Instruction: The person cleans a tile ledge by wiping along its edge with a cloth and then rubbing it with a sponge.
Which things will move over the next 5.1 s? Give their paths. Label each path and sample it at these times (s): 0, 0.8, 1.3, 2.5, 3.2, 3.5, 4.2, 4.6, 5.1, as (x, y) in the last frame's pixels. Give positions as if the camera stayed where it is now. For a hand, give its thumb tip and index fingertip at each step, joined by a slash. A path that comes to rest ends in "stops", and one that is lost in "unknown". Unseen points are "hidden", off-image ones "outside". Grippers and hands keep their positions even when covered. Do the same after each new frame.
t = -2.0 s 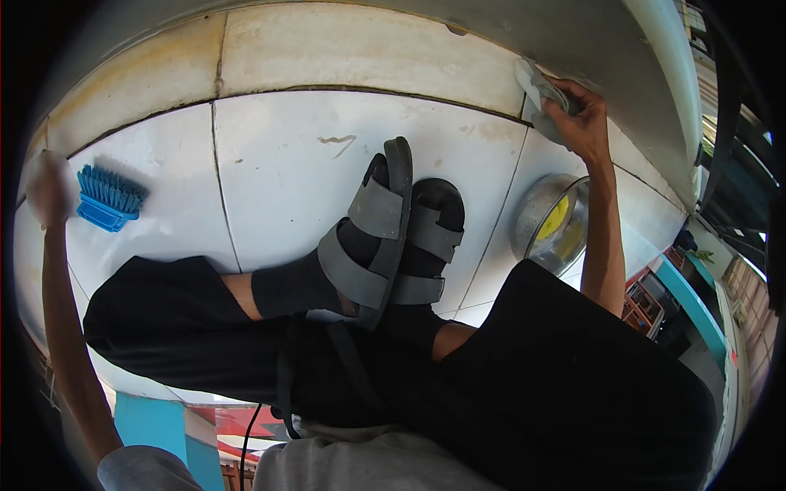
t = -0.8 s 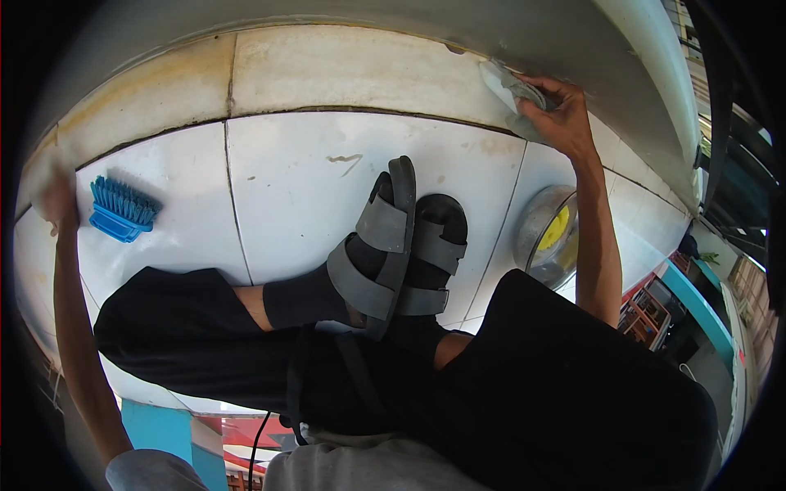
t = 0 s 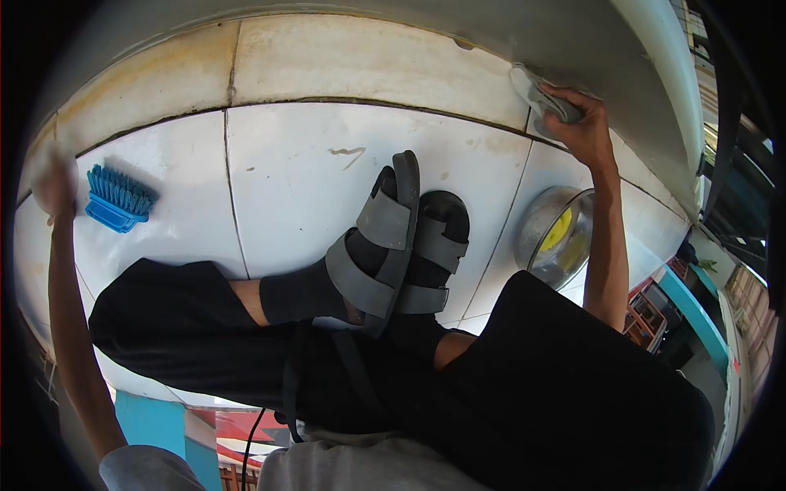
gray cloth: (542, 101) (525, 104) (535, 112) (521, 96) (540, 108) (534, 113) (536, 124) (539, 126) (512, 115)
right hand: (547, 107)/(538, 82) (544, 131)/(525, 99) (551, 138)/(531, 104) (545, 117)/(526, 90) (569, 129)/(547, 112) (564, 131)/(542, 115) (562, 143)/(540, 126) (563, 140)/(541, 128) (544, 134)/(517, 126)

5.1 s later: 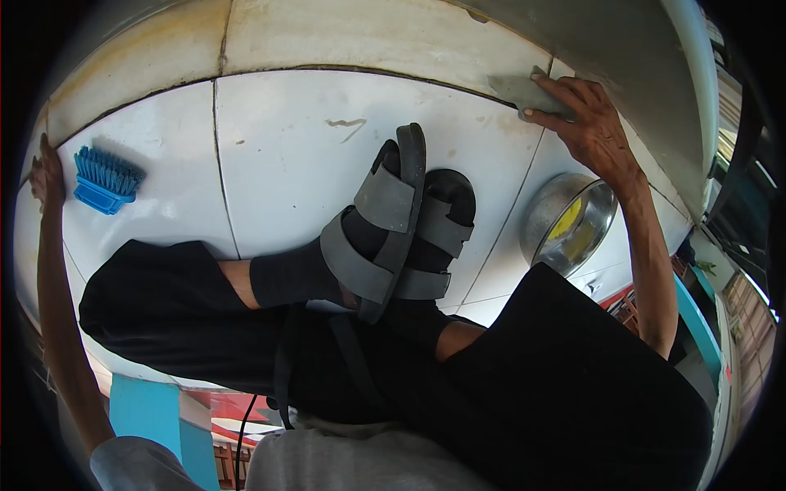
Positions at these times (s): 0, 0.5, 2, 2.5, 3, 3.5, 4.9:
gray cloth: (526, 95) (536, 102) (515, 96) (476, 82) (416, 66) (391, 59) (466, 77)
right hand: (559, 116)/(531, 106) (567, 132)/(544, 98) (558, 114)/(526, 99) (529, 98)/(493, 85) (474, 73)/(427, 60) (453, 62)/(402, 52) (515, 95)/(469, 70)

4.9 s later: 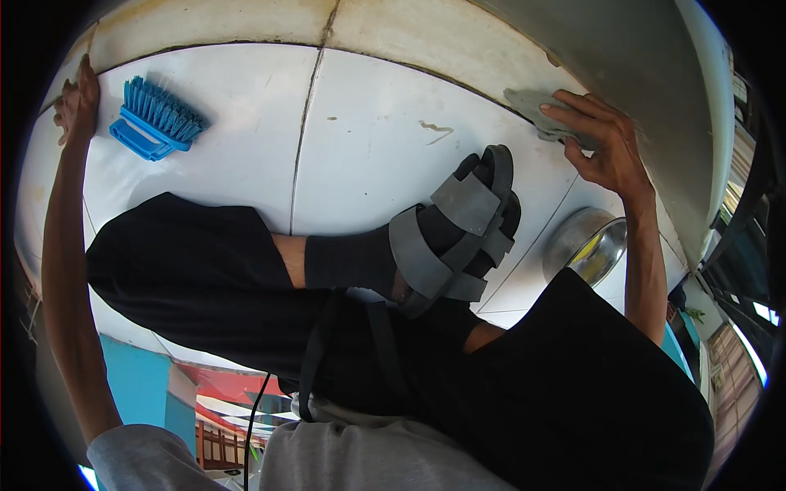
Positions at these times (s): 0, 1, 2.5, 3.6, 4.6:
gray cloth: (539, 113) (545, 110) (572, 107) (506, 47) (449, 19)
right hand: (574, 137)/(545, 108) (570, 132)/(550, 93) (580, 106)/(577, 83) (513, 40)/(517, 25) (449, 13)/outside

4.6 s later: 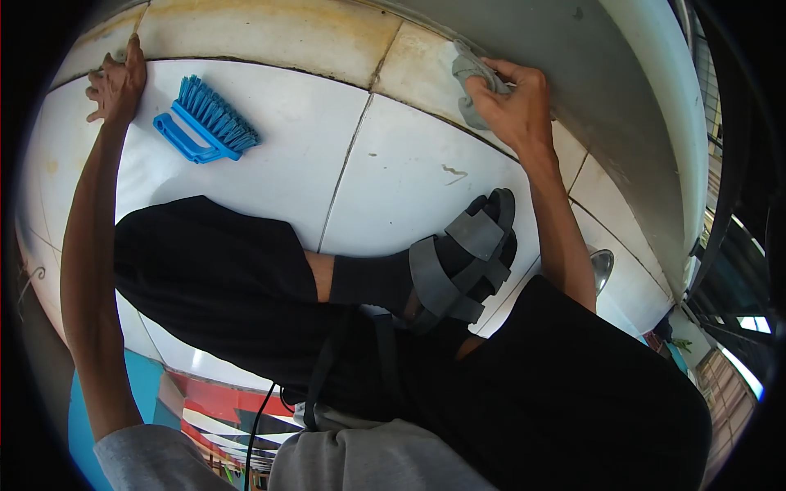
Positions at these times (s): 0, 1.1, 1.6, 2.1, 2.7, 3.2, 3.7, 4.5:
gray cloth: (474, 81) (442, 65) (445, 68) (447, 86) (419, 60) (418, 45) (469, 97) (447, 83)
right hand: (476, 77)/(485, 62) (447, 64)/(458, 49) (447, 64)/(458, 53) (451, 86)/(451, 72) (432, 60)/(438, 50) (415, 53)/(434, 36) (471, 114)/(473, 80) (456, 105)/(443, 63)

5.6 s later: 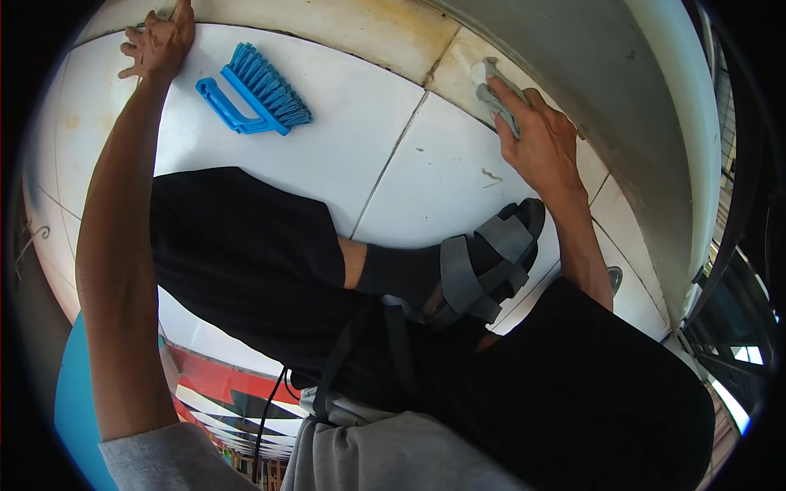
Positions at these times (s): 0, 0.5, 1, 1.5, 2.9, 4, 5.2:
gray cloth: (494, 96) (540, 118) (532, 103) (557, 129) (568, 142) (561, 126) (538, 108)
right hand: (500, 118)/(493, 78) (549, 134)/(538, 100) (539, 121)/(529, 86) (561, 142)/(553, 108) (574, 159)/(569, 127) (566, 137)/(560, 105) (545, 120)/(536, 84)

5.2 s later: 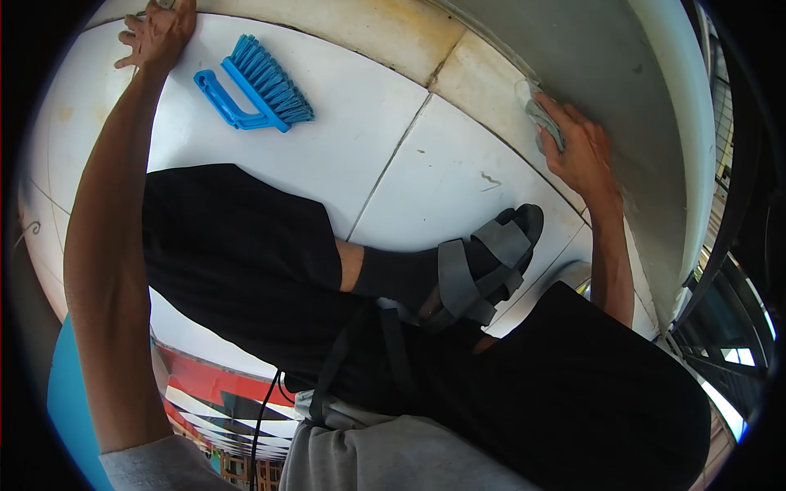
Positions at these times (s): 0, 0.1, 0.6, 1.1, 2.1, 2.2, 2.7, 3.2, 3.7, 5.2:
gray cloth: (539, 114) (502, 78) (491, 68) (478, 74) (531, 143) (518, 126) (641, 271) (578, 331) (573, 315) hidden
blue scrub brush: (254, 87) (254, 87) (254, 87) (254, 87) (254, 87) (254, 87) (254, 87) (264, 77) (329, 55) (224, 70)
yellow smiley sponge: (579, 292) (579, 292) (579, 292) (579, 292) (579, 292) (579, 292) (579, 292) (579, 292) (579, 292) (609, 189)
left hand: outside outside outside outside outside outside (252, 66)/(224, 1) (285, 108)/(324, 28) (376, 82)/(382, 42) (140, 27)/(109, 40)
right hand: (546, 126)/(538, 90) (517, 93)/(506, 58) (500, 80)/(493, 43) (492, 87)/(477, 50) (546, 162)/(529, 130) (535, 147)/(516, 113) (637, 278)/(653, 262) (590, 331)/(588, 322) (574, 311)/(586, 312) (605, 184)/(614, 193)

